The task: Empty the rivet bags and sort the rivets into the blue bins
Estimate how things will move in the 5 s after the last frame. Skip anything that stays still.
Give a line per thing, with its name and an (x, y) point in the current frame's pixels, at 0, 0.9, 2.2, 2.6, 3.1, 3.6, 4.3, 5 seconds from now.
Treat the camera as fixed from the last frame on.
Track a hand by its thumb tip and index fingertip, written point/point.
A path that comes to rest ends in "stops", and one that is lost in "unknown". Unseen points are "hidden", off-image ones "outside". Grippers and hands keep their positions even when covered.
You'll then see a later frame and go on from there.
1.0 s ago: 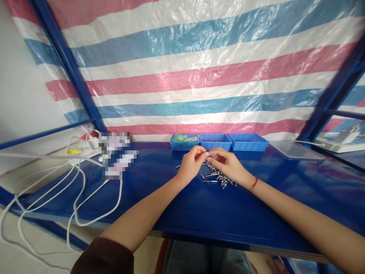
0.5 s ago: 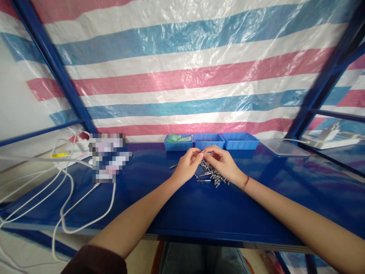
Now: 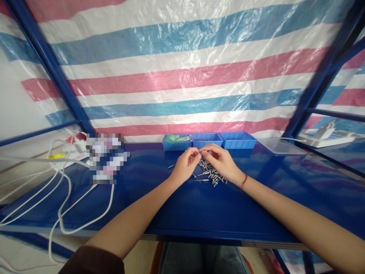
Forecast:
left hand: (200, 155)/(200, 154) (209, 174)/(208, 173) (199, 163)/(202, 164) (198, 157)/(201, 156) (200, 157)/(201, 156) (198, 156)/(197, 154) (207, 175)/(204, 171) (203, 163)/(203, 165)
right hand: (203, 152)/(199, 153) (236, 136)/(232, 142) (209, 151)/(207, 149) (199, 156)/(198, 155) (200, 153)/(201, 153) (201, 154)/(202, 154) (239, 139)/(239, 141) (221, 144)/(219, 145)

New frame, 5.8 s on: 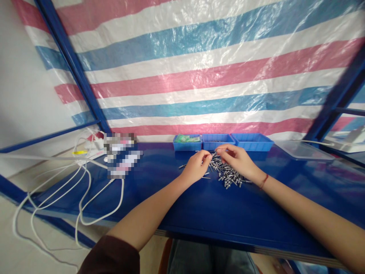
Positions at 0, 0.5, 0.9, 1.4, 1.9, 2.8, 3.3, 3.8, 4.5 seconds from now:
left hand: (211, 157)/(212, 158) (213, 157)/(215, 157) (215, 159)/(216, 159) (214, 158)/(214, 157) (212, 155)/(210, 153) (215, 172)/(216, 171) (215, 171)/(215, 170) (208, 167)/(211, 167) (211, 156)/(215, 154)
right hand: (216, 151)/(215, 152) (213, 155)/(212, 155) (213, 155)/(212, 155) (214, 155)/(213, 155) (215, 155)/(212, 157) (250, 140)/(249, 139) (238, 143)/(234, 143) (224, 152)/(220, 152) (213, 157)/(211, 157)

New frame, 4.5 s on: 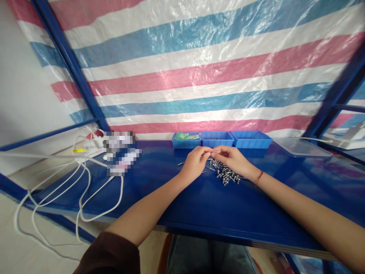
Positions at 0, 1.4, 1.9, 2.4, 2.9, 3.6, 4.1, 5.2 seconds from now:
silver blind rivet: (212, 152) (240, 135) hidden hidden hidden hidden hidden hidden
left hand: (209, 153)/(213, 152) (212, 160)/(212, 151) (215, 169)/(213, 170) (210, 153)/(213, 154) (205, 145)/(207, 147) (213, 151)/(213, 150) (212, 151)/(209, 149) (220, 174)/(219, 175)
right hand: (212, 154)/(209, 154) (240, 135)/(239, 139) (241, 138)/(240, 139) (212, 153)/(210, 150) (209, 155)/(208, 156) (214, 150)/(213, 150) (215, 150)/(216, 151) (243, 136)/(242, 138)

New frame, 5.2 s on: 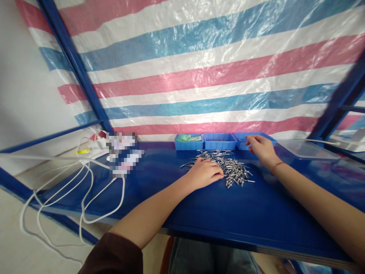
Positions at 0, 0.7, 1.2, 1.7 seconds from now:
left hand: (224, 176)/(222, 177) (211, 160)/(215, 162) (210, 154)/(213, 157) (215, 156)/(216, 157)
right hand: (246, 138)/(246, 140) (222, 153)/(220, 155) (215, 156)/(214, 156) (216, 154)/(216, 154)

